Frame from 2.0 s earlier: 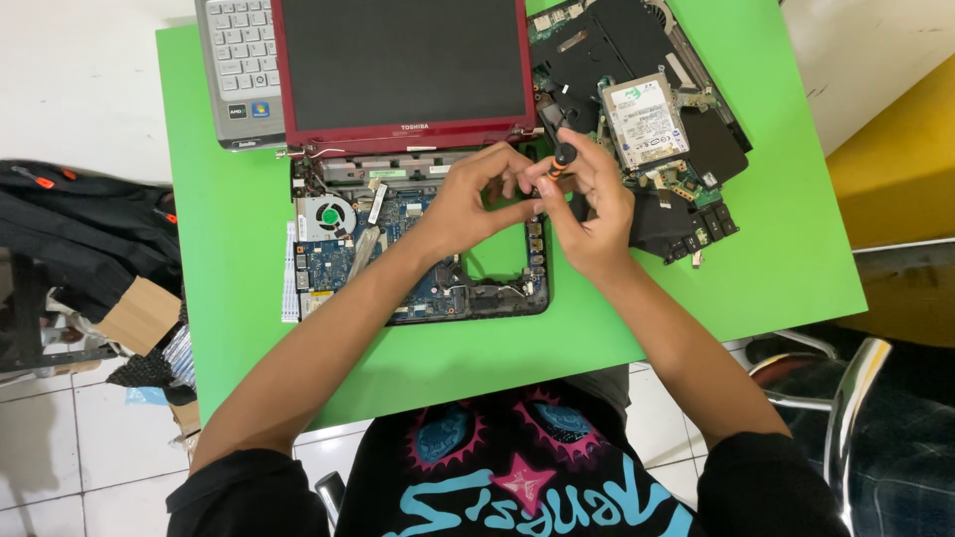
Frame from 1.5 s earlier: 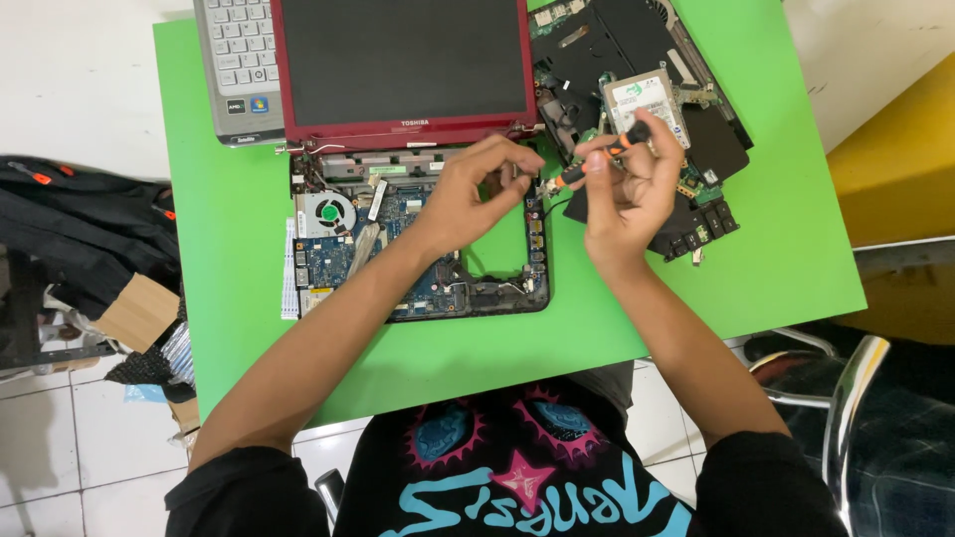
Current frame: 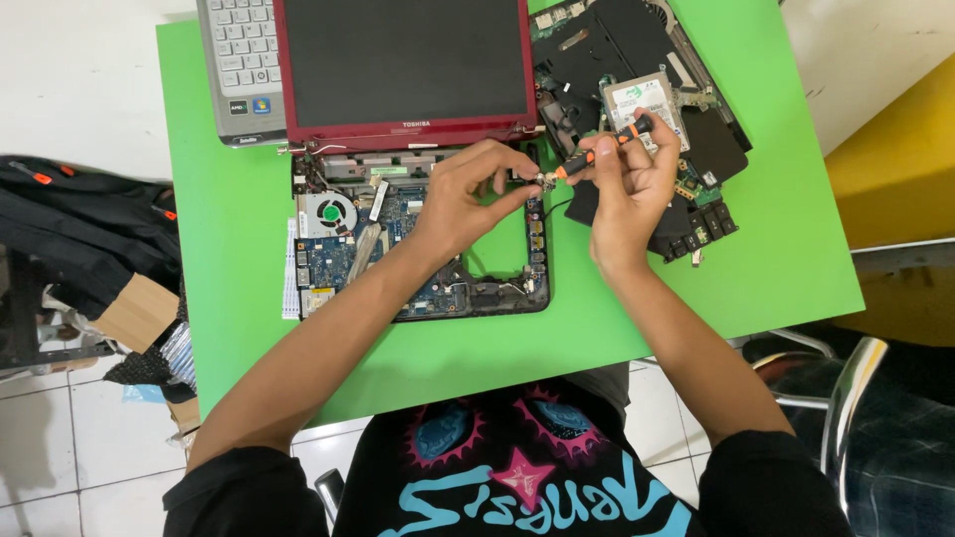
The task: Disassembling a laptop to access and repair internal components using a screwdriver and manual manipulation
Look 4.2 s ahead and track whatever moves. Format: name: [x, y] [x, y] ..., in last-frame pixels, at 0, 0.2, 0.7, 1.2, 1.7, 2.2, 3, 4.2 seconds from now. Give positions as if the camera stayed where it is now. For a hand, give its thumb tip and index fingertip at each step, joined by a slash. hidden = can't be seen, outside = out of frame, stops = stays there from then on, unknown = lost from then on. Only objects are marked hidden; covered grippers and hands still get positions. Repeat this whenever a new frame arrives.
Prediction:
black and orange screwdriver: [597, 152] [596, 153] [594, 153] [600, 150] [614, 147] [609, 148] [610, 166] [742, 164]
narrow circuit board with ports: [536, 231] [536, 231] [536, 231] [536, 231] [536, 231] [536, 231] [540, 240] [617, 225]
left hand: [536, 187]/[537, 172] [539, 186]/[540, 175] [535, 182]/[537, 167] [520, 165]/[525, 158] [525, 240]/[523, 226] [497, 297]/[499, 271] [513, 264]/[517, 257] [581, 242]/[588, 242]
right hand: [610, 143]/[642, 118] [609, 144]/[641, 120] [604, 146]/[638, 118] [613, 139]/[648, 113] [626, 137]/[658, 110] [614, 139]/[643, 114] [608, 144]/[621, 124] [779, 140]/[795, 117]

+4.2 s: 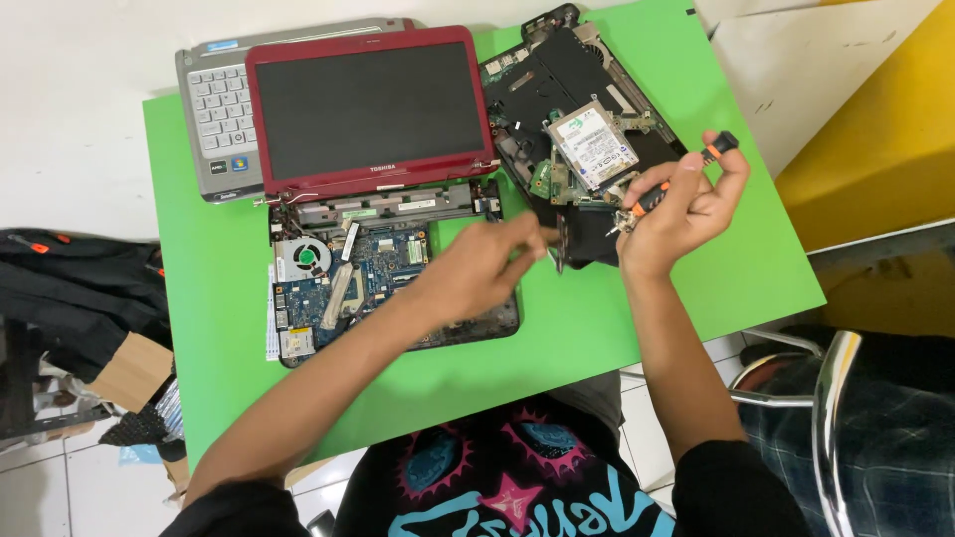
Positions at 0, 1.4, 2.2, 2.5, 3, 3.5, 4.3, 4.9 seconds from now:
black and orange screwdriver: [675, 180] [551, 195] [509, 151] [512, 151] [507, 149] [505, 151] [507, 141] [504, 151]
narrow circuit board with ports: [561, 243] [565, 92] stops
left hand: [536, 262]/[541, 262] [472, 220]/[471, 201] [467, 204]/[463, 192] [467, 199]/[471, 190] [468, 200]/[474, 190] [468, 199]/[464, 191] [461, 195]/[466, 183] [461, 193]/[461, 184]
right hand: [702, 156]/[713, 135] [544, 184]/[549, 165] [510, 144]/[515, 133] [511, 144]/[517, 129] [505, 145]/[513, 132] [490, 157]/[506, 140] [493, 150]/[503, 135] [488, 160]/[503, 152]

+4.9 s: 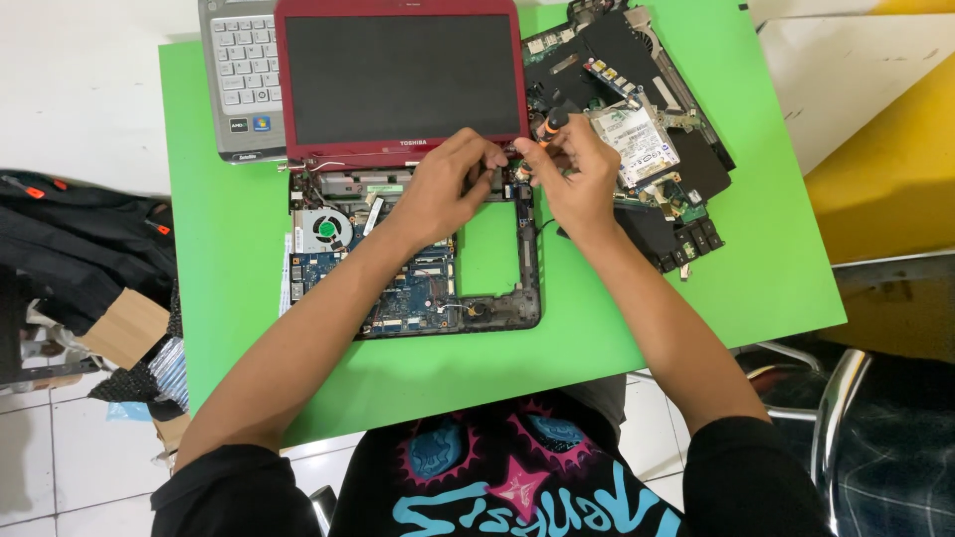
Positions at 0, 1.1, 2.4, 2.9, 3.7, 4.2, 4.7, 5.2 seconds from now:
left hand: [492, 176]/[495, 166] [521, 166]/[529, 136] [524, 160]/[543, 136] [527, 169]/[503, 168] [533, 163]/[496, 157] [523, 155]/[537, 151] [528, 168]/[510, 154] [534, 167]/[507, 156]
right hand: [527, 144]/[542, 137] [511, 146]/[553, 88] [530, 135]/[552, 106] [515, 140]/[532, 123] [515, 126]/[541, 110] [531, 118]/[551, 101] [530, 122]/[540, 106] [529, 130]/[537, 108]

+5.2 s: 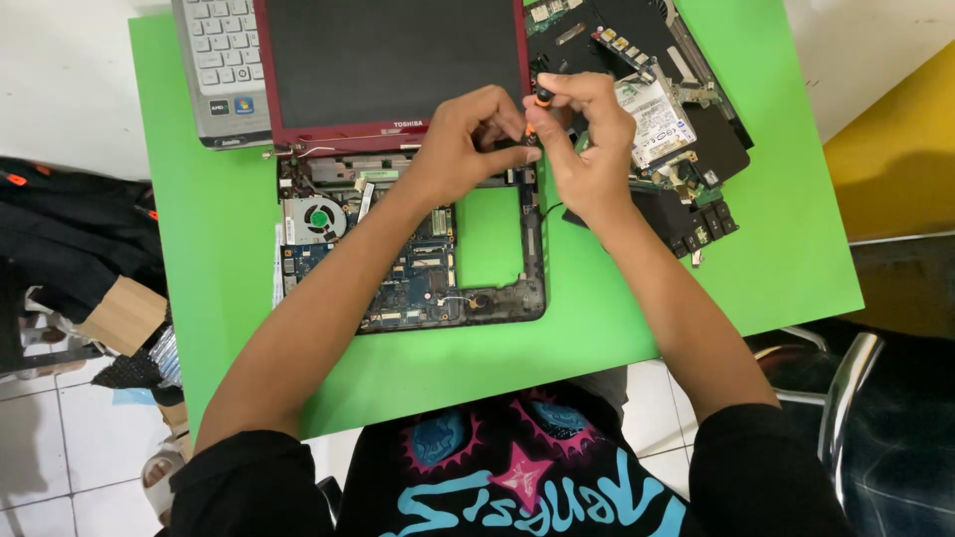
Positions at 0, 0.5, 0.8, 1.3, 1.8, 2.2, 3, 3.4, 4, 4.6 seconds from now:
left hand: [540, 149]/[511, 139] [533, 148]/[524, 142] [540, 151]/[504, 146] [527, 159]/[528, 137] [536, 150]/[502, 146] [537, 152]/[508, 146] [532, 149]/[516, 144] [539, 150]/[512, 140] [537, 148]/[540, 143] [540, 150]/[510, 144]
right hand: [535, 109]/[544, 85] [544, 110]/[545, 85] [528, 118]/[542, 97] [543, 117]/[544, 82] [530, 120]/[538, 95] [533, 121]/[540, 91] [551, 113]/[548, 72] [535, 111]/[542, 83] [557, 106]/[547, 72] [539, 110]/[540, 82]

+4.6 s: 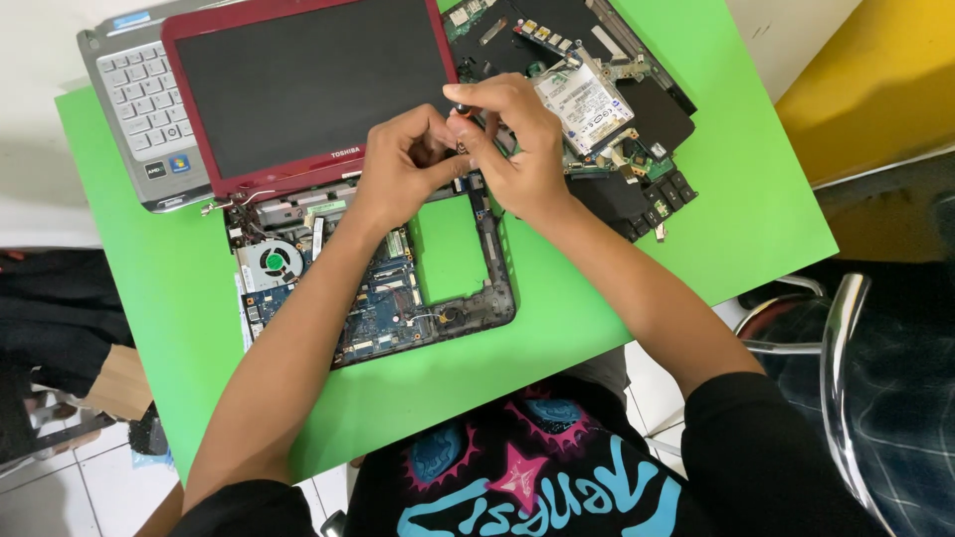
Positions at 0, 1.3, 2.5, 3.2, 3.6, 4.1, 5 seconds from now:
black and orange screwdriver: [463, 125] [462, 121] [457, 114] [459, 115] [479, 117] [548, 86] [527, 101]
left hand: [476, 155]/[444, 155] [470, 152]/[456, 152] [474, 150]/[438, 156] [471, 158]/[451, 144] [446, 129]/[458, 119] [474, 142]/[475, 137] [469, 151]/[480, 124]
right hand: [457, 120]/[449, 93] [457, 120]/[453, 83] [453, 123]/[452, 86] [448, 122]/[452, 76] [489, 102]/[506, 52] [572, 70]/[611, 26] [542, 89]/[575, 42]

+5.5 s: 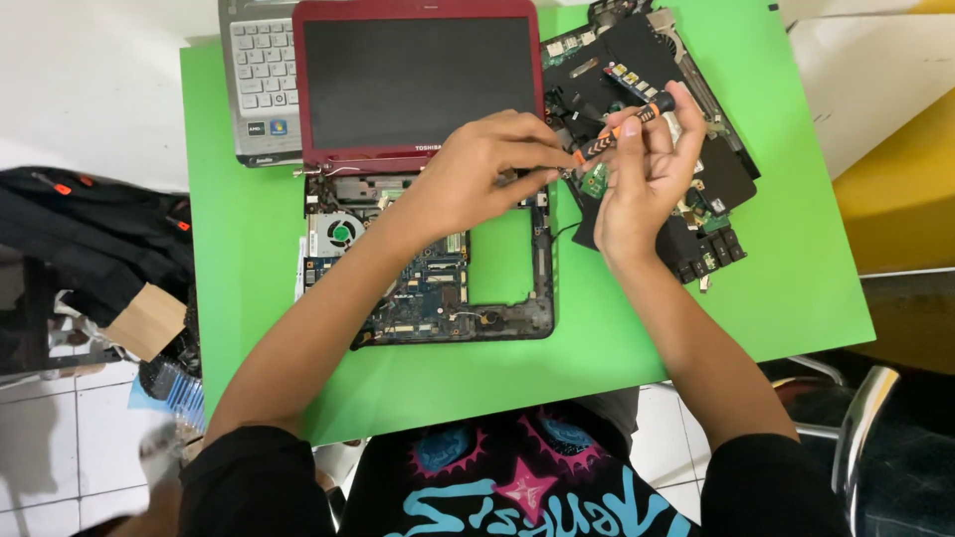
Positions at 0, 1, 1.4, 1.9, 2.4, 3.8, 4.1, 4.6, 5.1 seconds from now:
black and orange screwdriver: [619, 131] [633, 137] [643, 140] [682, 128] [742, 116] [693, 142] hidden hidden hidden
small black power jack: [539, 198] [539, 198] [539, 198] [538, 199] [538, 190] hidden [657, 140] stops
left hand: [556, 175]/[579, 165] [534, 187]/[537, 170] [542, 246]/[533, 191] [536, 240]/[526, 191] [540, 247]/[527, 192] [441, 255]/[453, 218] [417, 248]/[424, 221] [429, 233]/[434, 213] [434, 226]/[443, 198]
right hand: [634, 122]/[669, 89] [643, 120]/[694, 92] [657, 112]/[695, 80] [698, 103]/[745, 76] [776, 95]/[820, 70] [704, 102]/[724, 61] [522, 247]/[482, 241] [523, 251]/[489, 247] [531, 225]/[506, 222]

